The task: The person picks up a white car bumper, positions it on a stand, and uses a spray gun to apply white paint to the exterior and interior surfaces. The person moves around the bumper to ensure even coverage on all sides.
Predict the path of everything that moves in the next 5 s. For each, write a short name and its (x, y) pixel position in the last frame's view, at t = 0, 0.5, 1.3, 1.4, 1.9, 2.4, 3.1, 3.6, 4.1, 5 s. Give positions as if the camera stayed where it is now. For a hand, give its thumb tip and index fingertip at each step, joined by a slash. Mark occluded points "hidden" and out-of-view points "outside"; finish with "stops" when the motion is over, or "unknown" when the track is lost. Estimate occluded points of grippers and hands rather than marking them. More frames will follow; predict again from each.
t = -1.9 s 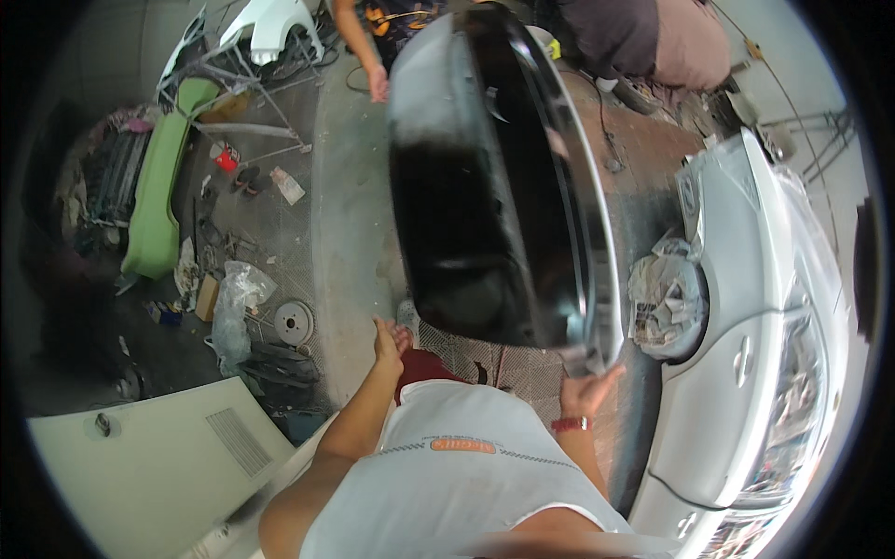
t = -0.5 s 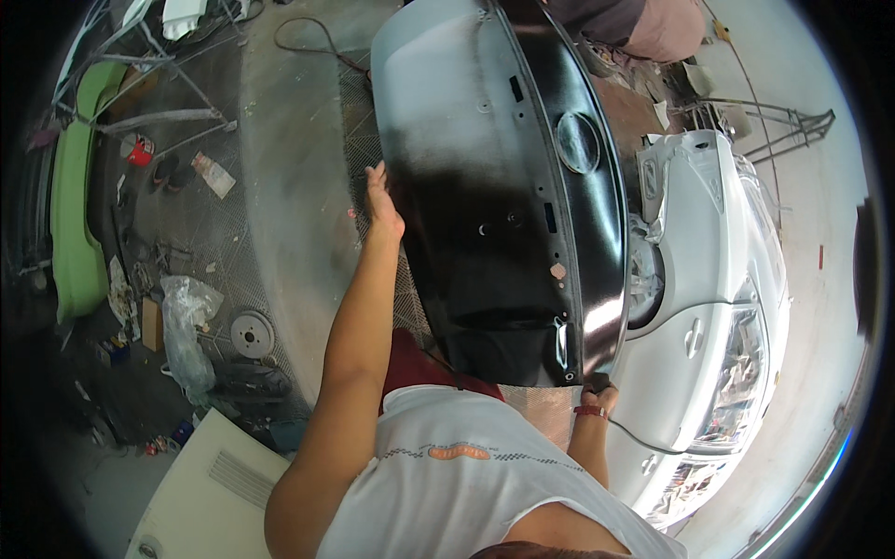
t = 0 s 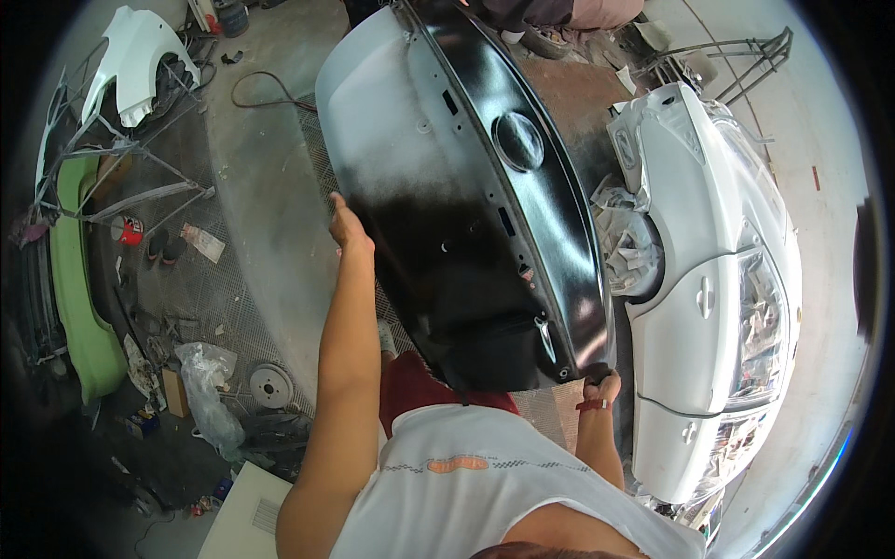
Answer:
left hand: (328, 198)/(343, 207) (322, 189)/(354, 200) (334, 203)/(361, 211) (334, 204)/(359, 211) (318, 272)/(335, 279) (380, 414)/(372, 421) (510, 368)/(495, 372) (530, 361)/(521, 371) (555, 380)/(558, 389) (569, 251)/(573, 260)
right hand: (611, 368)/(608, 365) (613, 368)/(607, 360) (617, 366)/(608, 360) (618, 366)/(606, 360) (619, 366)/(596, 358) (616, 374)/(582, 363) (639, 377)/(610, 372) (637, 376)/(633, 378) (641, 315)/(639, 316) (635, 210)/(633, 211)

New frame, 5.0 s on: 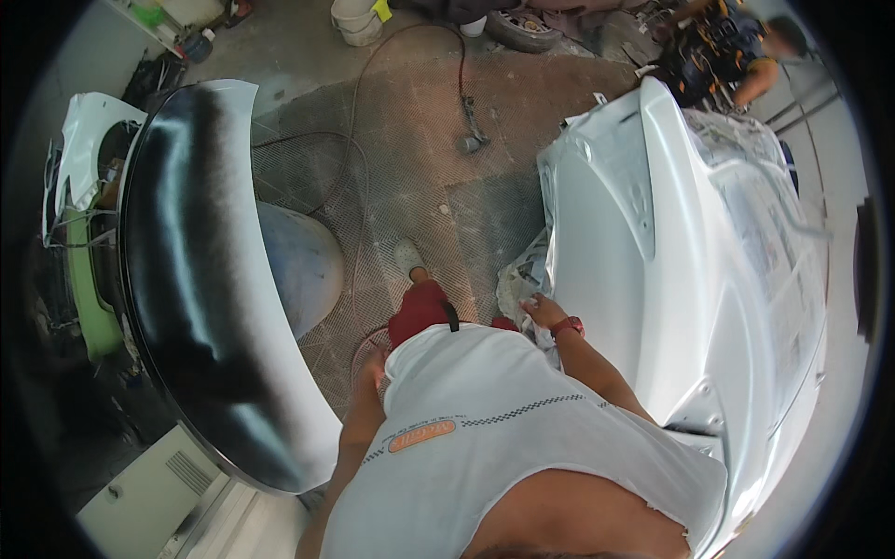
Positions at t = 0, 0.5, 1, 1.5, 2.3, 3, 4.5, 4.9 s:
metal spray gun with cup: (473, 133) (473, 133) (473, 133) (476, 153) (366, 113) (312, 105) (330, 118) (289, 111)
red air hose: (364, 189) (364, 189) (364, 189) (364, 189) (306, 188) (312, 267) (299, 231) (290, 271)
left hand: (384, 346)/(395, 354) (352, 242)/(356, 253) (419, 195)/(408, 200) (409, 193)/(395, 188) (389, 216)/(382, 226) (349, 107)/(357, 132) (336, 110)/(342, 106) (293, 133)/(324, 125)
right hand: (520, 303)/(533, 295) (510, 195)/(521, 195) (487, 142)/(485, 133) (478, 144)/(475, 143) (384, 112)/(379, 111) (339, 98)/(329, 104) (360, 111)/(340, 124) (307, 121)/(298, 129)

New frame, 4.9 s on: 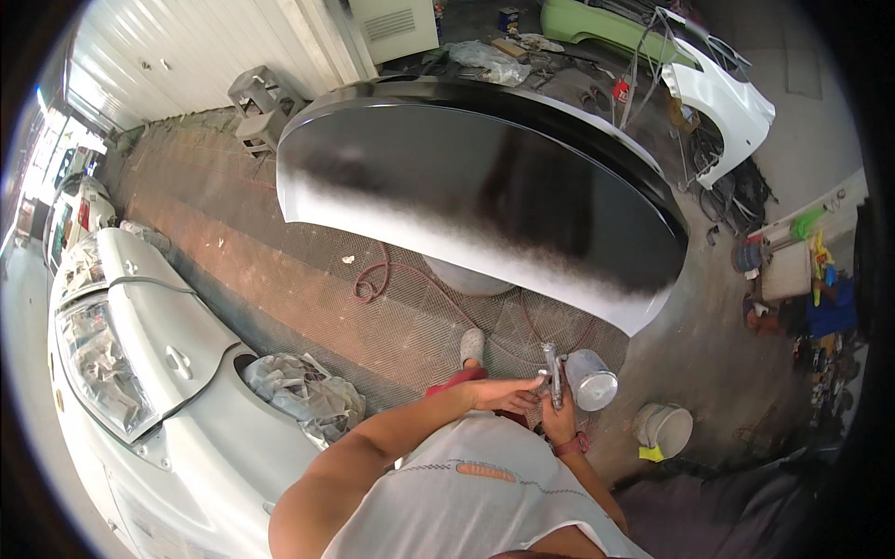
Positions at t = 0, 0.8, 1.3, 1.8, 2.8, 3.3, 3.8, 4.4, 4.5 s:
metal spray gun with cup: (571, 379) (625, 402) (644, 424) (671, 434) (703, 408) (708, 335) (699, 288) (718, 318) (719, 321)
red air hose: (441, 291) (532, 345) (544, 361) (555, 380) (586, 373) (590, 346) (595, 329) (608, 340) (535, 312)
left hand: (540, 377)/(538, 395) (398, 349)/(398, 359) (526, 540)/(556, 526) (530, 552)/(547, 539) (595, 358)/(590, 327) (578, 225)/(560, 173) (638, 306)/(655, 269) (647, 271)/(649, 228) (654, 306)/(664, 267)
right hand: (546, 389)/(550, 374) (592, 410)/(615, 392) (615, 436)/(631, 418) (646, 444)/(657, 428) (683, 410)/(677, 409) (685, 344)/(676, 343) (668, 310)/(673, 284) (697, 335)/(686, 335) (698, 338)/(688, 339)

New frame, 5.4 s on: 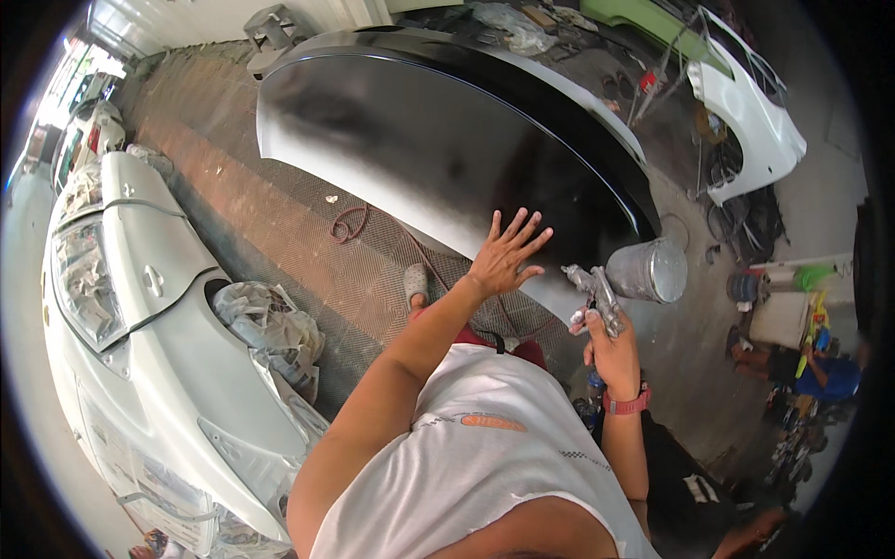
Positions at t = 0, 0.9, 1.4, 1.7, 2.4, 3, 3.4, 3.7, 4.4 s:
metal spray gun with cup: (622, 284) (432, 150) (476, 132) (472, 142) (647, 313) (652, 298) (572, 174) (499, 110) (596, 148)
red air hose: (413, 245) (309, 195) (350, 175) (347, 165) (502, 270) (516, 306) (287, 156) (268, 127) (460, 191)
left hand: (540, 271)/(543, 226) (269, 135)/(263, 142) (361, 51)/(364, 38) (358, 40)/(352, 34) (607, 207)/(609, 158) (587, 174)/(587, 134) (405, 52)/(399, 43) (324, 48)/(319, 50) (444, 55)/(423, 63)
right hand: (591, 311)/(583, 312) (402, 177)/(415, 191) (426, 162)/(439, 160) (420, 165)/(427, 171) (601, 316)/(588, 308) (606, 318)/(600, 299) (523, 200)/(521, 189) (449, 134)/(466, 134) (543, 158)/(550, 155)

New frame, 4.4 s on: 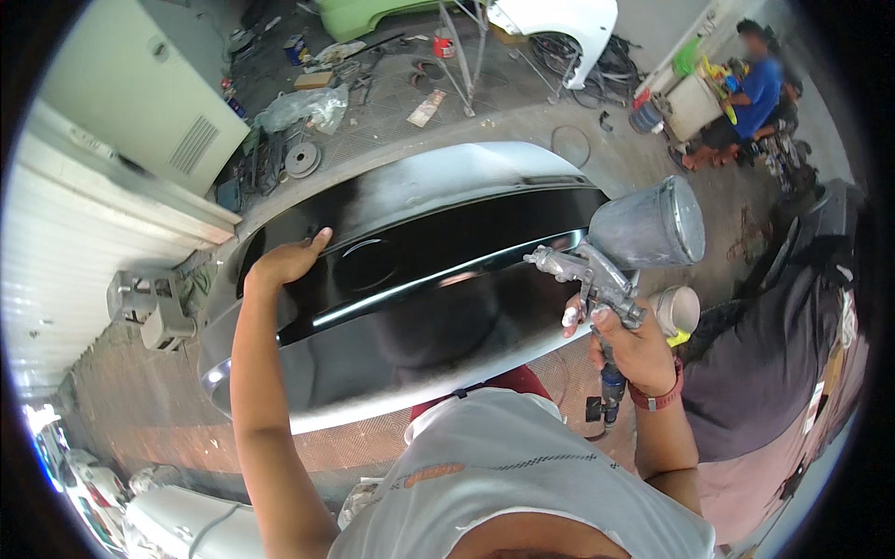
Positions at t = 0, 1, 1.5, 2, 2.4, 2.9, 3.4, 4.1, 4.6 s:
metal spray gun with cup: (615, 254) (614, 254) (605, 271) (670, 253) (686, 251) (675, 311) (644, 381) (668, 373) (584, 417)
red air hose: (562, 391) hidden hidden (662, 358) (638, 348) (613, 338) (510, 413) (575, 431) (523, 465)
left hand: (328, 231)/(307, 247) (319, 217)/(306, 217) (224, 251)/(218, 264) (390, 143)/(366, 152) (517, 128)/(493, 127) (592, 260)/(590, 219) (349, 333)/(306, 316) (633, 426)/(631, 407) (601, 435)/(601, 423)
right hand: (594, 309)/(576, 285) (609, 307)/(583, 298) (584, 332)/(563, 317) (658, 288)/(645, 258) (677, 274)/(665, 250) (655, 341)/(643, 331) (621, 410)/(607, 408) (670, 404)/(641, 394) (597, 437)/(571, 432)

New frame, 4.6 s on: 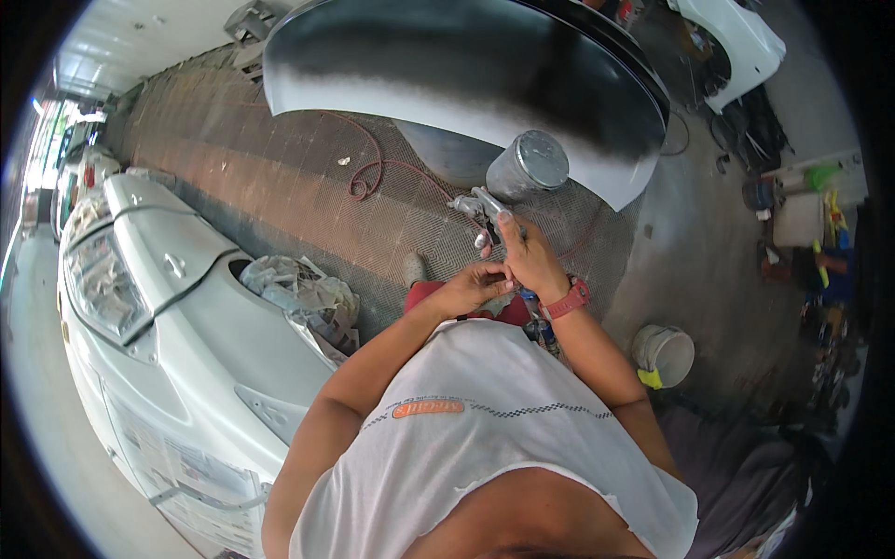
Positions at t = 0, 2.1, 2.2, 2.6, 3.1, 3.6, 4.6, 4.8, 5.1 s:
metal spray gun with cup: (503, 189) (658, 277) (658, 276) (532, 180) (319, 104) (274, 93) (634, 233) (670, 249) (643, 199)
red air hose: (413, 170) (500, 239) (498, 238) (418, 190) (292, 136) (327, 163) (471, 219) (484, 222) (451, 198)
left hand: (510, 288)/(521, 281) (316, 290)/(316, 291) (319, 287)/(319, 288) (328, 247)/(329, 242) (272, 251)/(276, 254) (275, 256)/(278, 257) (315, 248)/(316, 248) (314, 260)/(315, 261) (310, 266)/(310, 267)
right hand: (500, 214)/(482, 214) (646, 260)/(620, 265) (647, 260)/(621, 265) (507, 184)/(489, 205) (297, 117)/(314, 122) (258, 105)/(273, 118) (618, 226)/(592, 239) (658, 234)/(635, 245) (622, 186)/(596, 202)

